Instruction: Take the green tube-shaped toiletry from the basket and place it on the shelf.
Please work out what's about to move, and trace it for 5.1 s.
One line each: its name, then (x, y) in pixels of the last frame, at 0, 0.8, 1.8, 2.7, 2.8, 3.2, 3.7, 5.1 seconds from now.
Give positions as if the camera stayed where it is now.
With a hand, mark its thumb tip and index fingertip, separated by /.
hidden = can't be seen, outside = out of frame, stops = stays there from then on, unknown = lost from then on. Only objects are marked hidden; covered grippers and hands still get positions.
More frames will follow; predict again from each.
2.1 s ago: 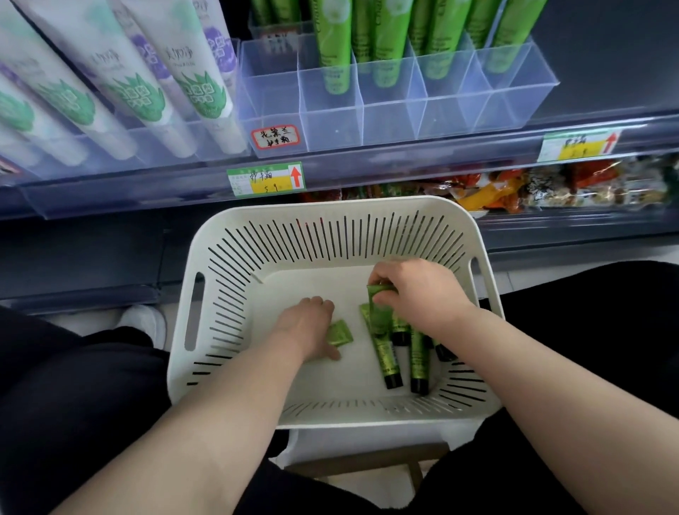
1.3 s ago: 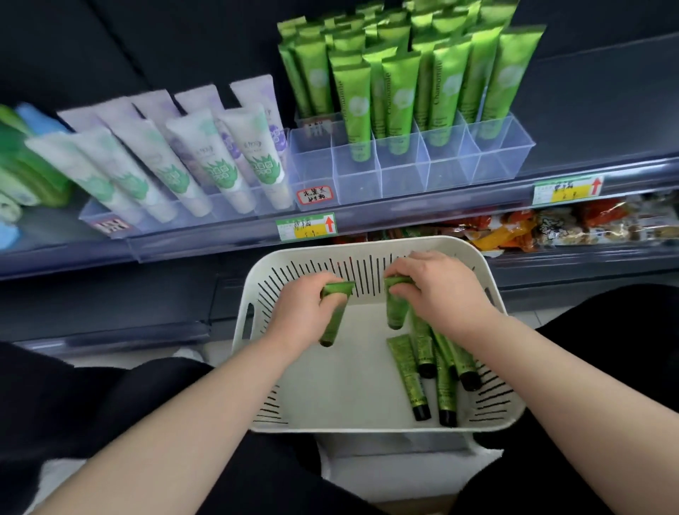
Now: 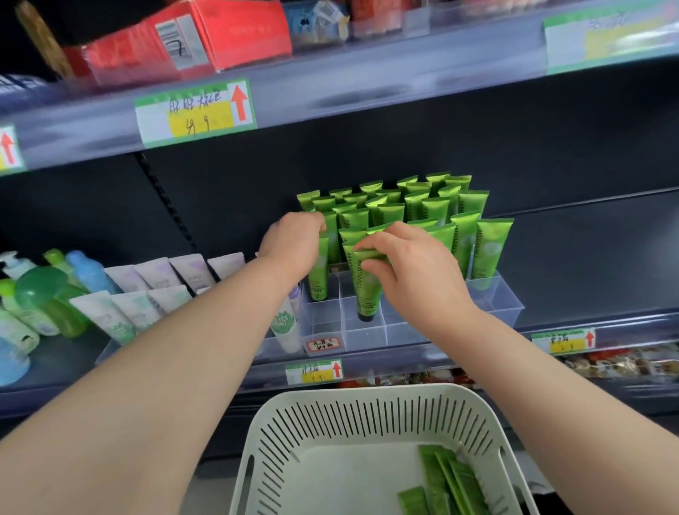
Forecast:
green tube with black cap: (319, 268) (308, 275) (302, 268) stops
green tube with black cap: (366, 285) (324, 273) (323, 280) stops
green tube with black cap: (414, 502) (414, 502) (414, 502) outside outside outside outside (376, 487)
green tube with black cap: (434, 480) (434, 480) (434, 480) (396, 505) (393, 506) (396, 504) (392, 476) (414, 488)
left hand: (307, 233)/(320, 224) (276, 251)/(294, 242) (360, 392)/(378, 385) (336, 512)/(346, 496) (330, 514)/(341, 498) outside/(340, 503) outside/(341, 505) (374, 489)/(370, 492)
right hand: (366, 256)/(357, 242) (319, 244)/(311, 232) (416, 403)/(403, 386) outside/(390, 509) outside/(385, 498) (381, 513)/(391, 478) (402, 490)/(398, 467) (414, 467)/(403, 458)

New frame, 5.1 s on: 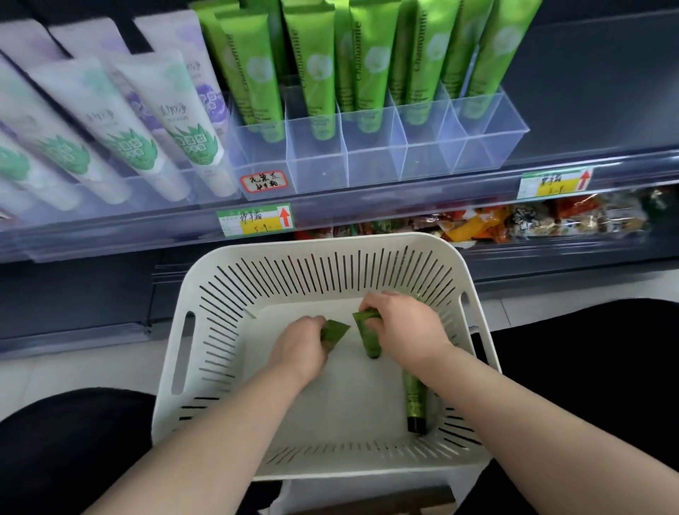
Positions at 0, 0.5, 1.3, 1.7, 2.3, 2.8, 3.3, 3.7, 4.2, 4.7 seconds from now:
green tube with black cap: (332, 334) (375, 214) (449, 80) (449, 104) (465, 93) stops
green tube with black cap: (369, 333) (440, 207) (492, 92) (492, 92) (511, 87) stops
green tube with black cap: (426, 344) (426, 344) (426, 344) (426, 344) (426, 344) (434, 367) (352, 372) (320, 404) (325, 405) (322, 411)
green tube with black cap: (408, 334) (408, 334) (408, 334) (408, 334) (408, 334) (394, 355) (379, 377) (351, 397) (363, 385) (372, 361)
left hand: (330, 336)/(325, 339) (382, 184)/(377, 164) (461, 19)/outside (450, 48)/(471, 2) (380, 171)/(399, 151) (321, 328)/(337, 318) (306, 354)/(317, 345) (276, 355)/(286, 344) (285, 384)/(288, 378) (291, 395)/(293, 376)
right hand: (371, 315)/(360, 308) (469, 166)/(454, 145) (544, 50)/(519, 7) (555, 40)/outside (467, 215)/(436, 193) (409, 342)/(402, 326) (376, 373)/(372, 356) (338, 383)/(337, 347) (344, 367)/(347, 360) (366, 339)/(357, 321)

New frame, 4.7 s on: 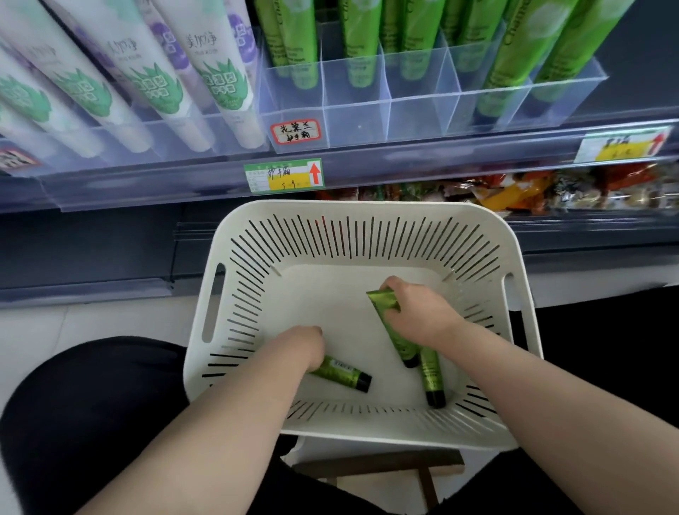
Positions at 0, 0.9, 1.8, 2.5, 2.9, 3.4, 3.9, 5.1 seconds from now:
green tube with black cap: (339, 373) (348, 353) (363, 239) (346, 19) outside (365, 44) (368, 39) (367, 32)
green tube with black cap: (394, 328) (398, 330) (430, 237) outside (418, 51) (418, 43) (419, 40) (432, 40)
left hand: (311, 356)/(312, 338) (356, 337)/(340, 314) (371, 210)/(367, 190) outside outside outside outside (326, 297)/(341, 288)
right hand: (389, 306)/(380, 288) (393, 300)/(389, 290) (443, 208)/(434, 190) outside outside outside outside (430, 319)/(426, 301)

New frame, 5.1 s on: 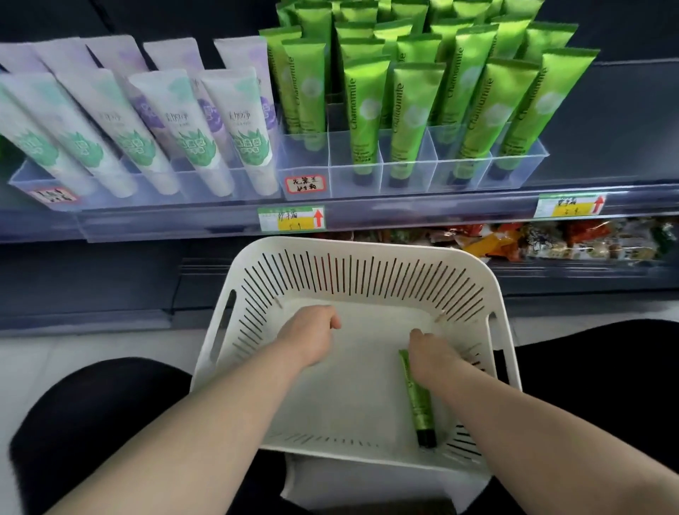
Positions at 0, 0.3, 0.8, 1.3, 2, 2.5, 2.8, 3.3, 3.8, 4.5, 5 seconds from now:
green tube with black cap: (418, 398) (414, 394) (384, 361) (364, 272) (323, 84) (318, 118) (316, 136) stops
left hand: (322, 330)/(336, 322) (317, 332)/(328, 327) (331, 328)/(333, 320) (347, 249)/(345, 246) (292, 46)/(301, 21) (286, 71)/(297, 55) (336, 24)/outside outside (561, 5)/(563, 15) outside (511, 4)/(515, 14)
right hand: (419, 354)/(415, 338) (413, 357)/(419, 339) (375, 347)/(385, 350) (377, 254)/(377, 239) (448, 106)/(428, 84) (468, 120)/(447, 105) (508, 119)/(485, 104) (599, 101)/(593, 85) (589, 57)/(569, 61) (629, 55)/(598, 33) (609, 65)/(585, 23)

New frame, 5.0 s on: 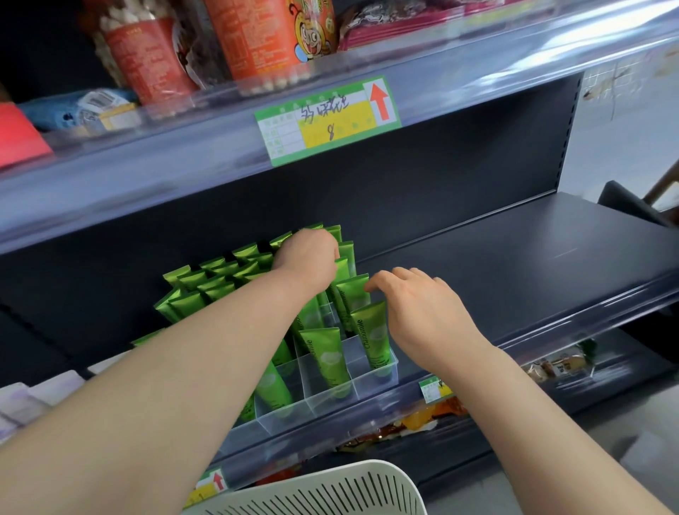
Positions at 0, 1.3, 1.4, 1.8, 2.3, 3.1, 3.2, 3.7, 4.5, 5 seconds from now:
left hand: (324, 262)/(331, 264) (310, 291)/(309, 292) (312, 289)/(308, 293) (281, 287)/(288, 280) (304, 274)/(306, 269) (224, 283)/(238, 278) (228, 283)/(241, 278) (261, 312)/(266, 303) (231, 299)/(243, 297) (255, 288)/(260, 286)
right hand: (392, 303)/(366, 277) (314, 322)/(319, 325) (313, 317)/(318, 322) (328, 303)/(324, 307) (333, 300)/(331, 305) (258, 347)/(251, 344) (267, 344)/(260, 342) (263, 351)/(269, 328) (273, 330)/(280, 326) (272, 325)/(279, 321)

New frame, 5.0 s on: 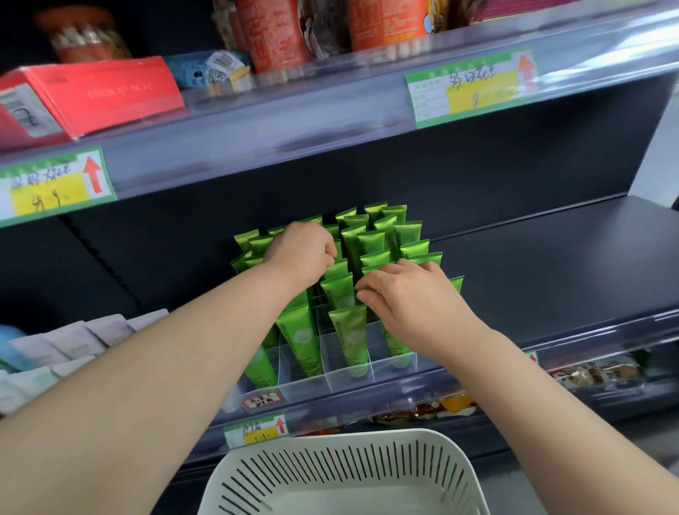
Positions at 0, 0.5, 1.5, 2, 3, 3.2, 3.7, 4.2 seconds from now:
left hand: (330, 255)/(332, 254) (282, 266)/(288, 262) (291, 284)/(298, 280) (215, 282)/(238, 275) (244, 295)/(255, 292) (245, 294)/(254, 293) (230, 279)/(246, 278) (241, 270)/(254, 262)
right hand: (359, 287)/(358, 286) (292, 311)/(289, 299) (283, 328)/(291, 298) (242, 329)/(240, 315) (267, 322)/(276, 299) (265, 323)/(275, 298) (278, 322)/(287, 300) (282, 324)/(291, 297)

